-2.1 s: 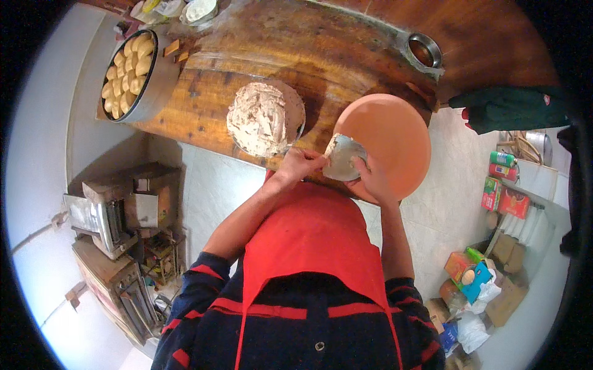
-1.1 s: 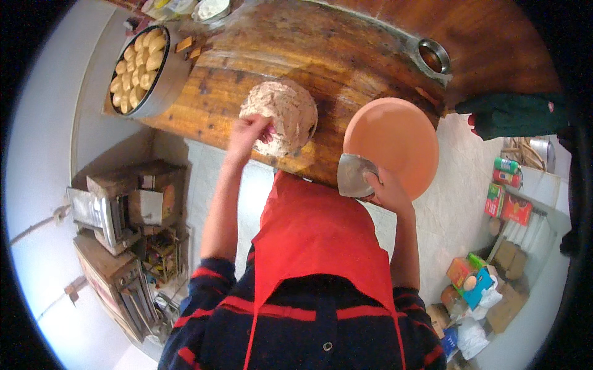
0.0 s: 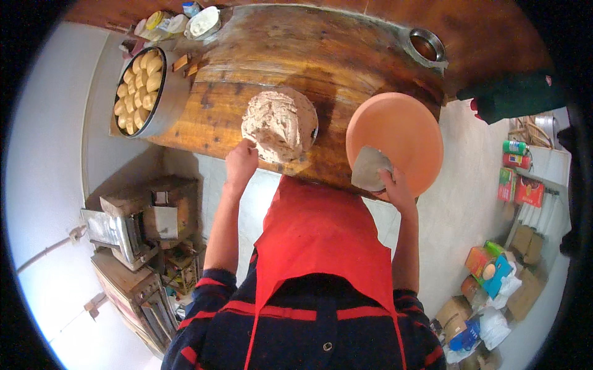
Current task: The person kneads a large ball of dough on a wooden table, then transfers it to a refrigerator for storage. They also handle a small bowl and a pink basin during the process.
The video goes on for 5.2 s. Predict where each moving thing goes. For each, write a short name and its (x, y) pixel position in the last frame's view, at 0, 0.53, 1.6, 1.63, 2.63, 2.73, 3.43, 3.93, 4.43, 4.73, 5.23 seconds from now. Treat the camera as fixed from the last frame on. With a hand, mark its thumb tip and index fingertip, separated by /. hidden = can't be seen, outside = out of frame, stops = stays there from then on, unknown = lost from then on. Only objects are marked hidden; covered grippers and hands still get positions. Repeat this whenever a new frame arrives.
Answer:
metal dough scraper: (371, 169) (375, 185) (343, 172) (342, 173) (351, 161) (347, 159) (329, 160) (305, 151) (310, 155) (309, 159) (315, 161)
left hand: (253, 150)/(252, 146) (255, 164)/(250, 153) (279, 81)/(278, 80) (288, 83)/(287, 81) (296, 86)/(298, 83) (281, 85)/(282, 80) (267, 136)/(260, 111) (264, 144)/(261, 117) (268, 132)/(269, 129) (296, 139)/(299, 129) (294, 142)/(293, 134)
right hand: (382, 168)/(381, 157) (385, 187)/(386, 177) (353, 175)/(360, 165) (352, 176)/(359, 167) (362, 166)/(367, 159) (359, 164)/(363, 155) (341, 162)/(344, 155) (317, 153)/(324, 147) (320, 153)/(328, 146) (312, 153)/(320, 151) (320, 155)/(328, 155)

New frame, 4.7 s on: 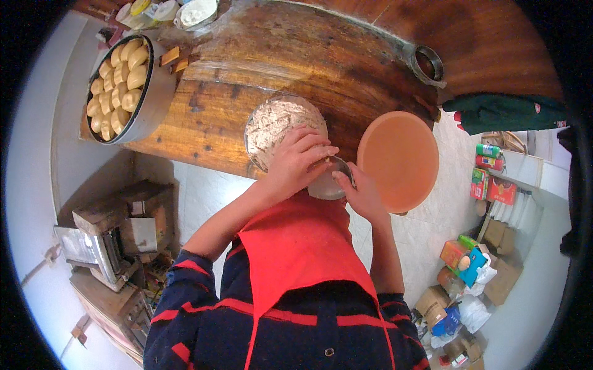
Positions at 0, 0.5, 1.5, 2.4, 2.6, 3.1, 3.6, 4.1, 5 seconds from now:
metal dough scraper: (330, 179) (333, 180) (353, 165) (358, 170) (356, 167) (356, 160) (347, 120) (353, 129) (364, 152)
left hand: (323, 161)/(332, 152) (319, 163)/(321, 156) (356, 182)/(357, 172) (293, 150)/(279, 128) (284, 146)/(260, 122) (287, 154)/(274, 128) (291, 162)/(281, 136) (297, 166)/(293, 147) (347, 184)/(353, 180)
right hand: (335, 175)/(339, 170) (343, 176)/(344, 174) (369, 166)/(359, 167) (379, 167)/(368, 165) (376, 164)/(365, 162) (377, 155)/(363, 155) (355, 117)/(357, 113) (359, 122)/(353, 126) (378, 153)/(370, 146)

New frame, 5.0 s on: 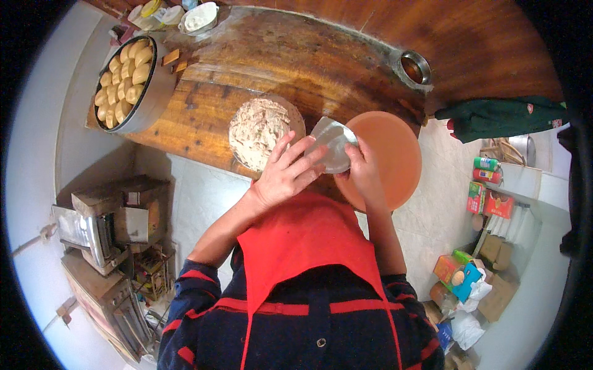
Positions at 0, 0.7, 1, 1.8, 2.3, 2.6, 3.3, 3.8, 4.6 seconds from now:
metal dough scraper: (333, 145) (332, 164) (327, 170) (325, 172) (331, 169) (334, 158) (330, 169) (326, 175) (325, 162)
left hand: (311, 173)/(316, 168) (297, 178)/(319, 171) (290, 182)/(321, 172) (287, 182)/(318, 159) (291, 196)/(321, 180) (306, 192)/(307, 178) (306, 191)/(306, 189) (296, 180)/(315, 166) (276, 178)/(264, 158)
right hand: (345, 145)/(340, 140) (348, 161)/(340, 154) (344, 165)/(336, 160) (341, 167)/(333, 160) (347, 163)/(341, 152) (351, 158)/(346, 147) (346, 166)/(337, 158) (342, 171)/(332, 163) (339, 159)/(337, 147)

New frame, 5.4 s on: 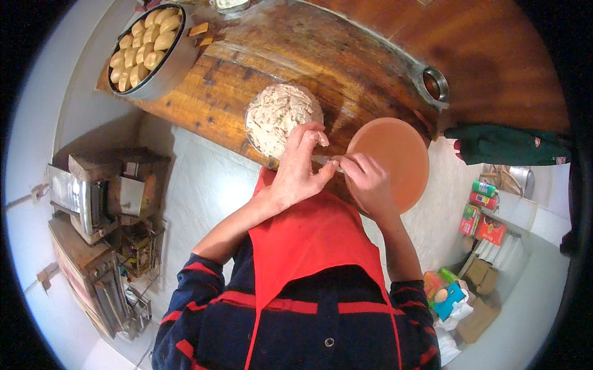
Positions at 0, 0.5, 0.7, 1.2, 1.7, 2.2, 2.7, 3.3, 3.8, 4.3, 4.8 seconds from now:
metal dough scraper: (329, 162) (344, 139) (343, 118) stops
left hand: (327, 161)/(322, 144) (267, 158)/(260, 145) (256, 166)/(247, 156) (252, 170)/(242, 157) (238, 139)/(266, 128) (247, 133)/(297, 129) (244, 138)/(301, 135) (286, 171)/(291, 135) (274, 164)/(287, 148) (274, 174)/(275, 132) (269, 174)/(272, 143)
right hand: (349, 170)/(340, 160) (359, 142)/(355, 132) (352, 114)/(350, 105) (343, 119)/(340, 105) (333, 134)/(332, 114) (303, 168)/(281, 145) (311, 167)/(299, 131) (315, 160)/(294, 131) (315, 168)/(293, 150) (301, 148)/(294, 115) (297, 153)/(285, 136)

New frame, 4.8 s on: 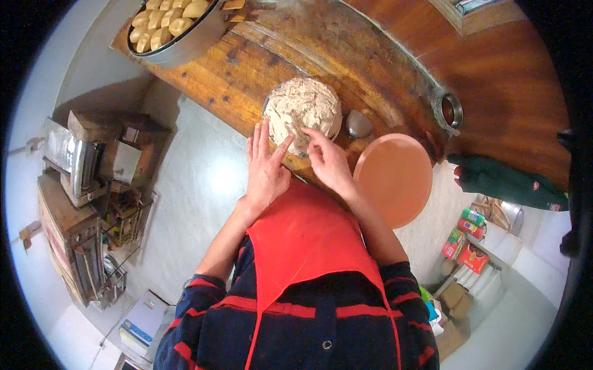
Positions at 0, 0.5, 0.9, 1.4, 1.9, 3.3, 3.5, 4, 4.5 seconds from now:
left hand: (281, 166)/(291, 136) (291, 174)/(309, 155) (286, 139)/(288, 117) (259, 135)/(261, 122) (261, 139)/(257, 129) (267, 104)/(266, 113) (270, 98)/(269, 92) (273, 92)/(272, 91) (268, 96)/(269, 97)
right hand: (313, 151)/(305, 131) (316, 140)/(302, 117) (329, 129)/(321, 111) (332, 131)/(323, 123) (319, 149)/(327, 123) (356, 142)/(336, 142) (357, 141)/(337, 141) (353, 149)/(336, 148) (343, 149)/(331, 151)

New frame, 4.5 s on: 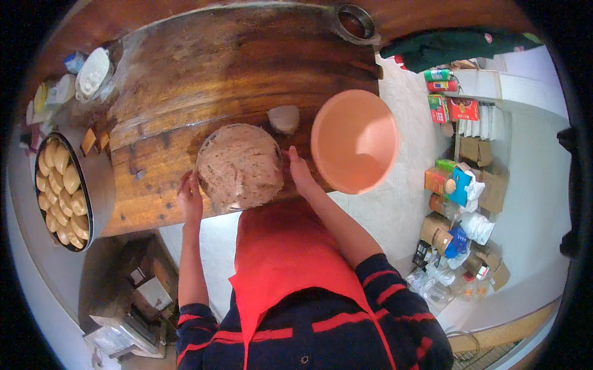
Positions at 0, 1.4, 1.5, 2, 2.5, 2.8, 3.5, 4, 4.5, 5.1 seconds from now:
pink plastic basin: (355, 142) (373, 140) (375, 142) (347, 137) (344, 139) (354, 145) stops
left hand: (193, 176)/(195, 173) (347, 149)/(346, 154) (348, 150)/(348, 155) (314, 153)/(309, 148) (310, 164)/(300, 167) (344, 186)/(359, 174) (307, 193)/(305, 182) (287, 234)/(276, 216) (307, 202)/(293, 189) (327, 185)/(304, 177)
right hand: (290, 148)/(281, 154) (373, 180)/(360, 161) (361, 195)/(353, 169) (346, 205)/(330, 186) (375, 149)/(348, 155) (367, 149)/(340, 167) (340, 201)/(318, 198) (282, 202)/(266, 192) (323, 188)/(314, 181) (352, 131)/(356, 118)

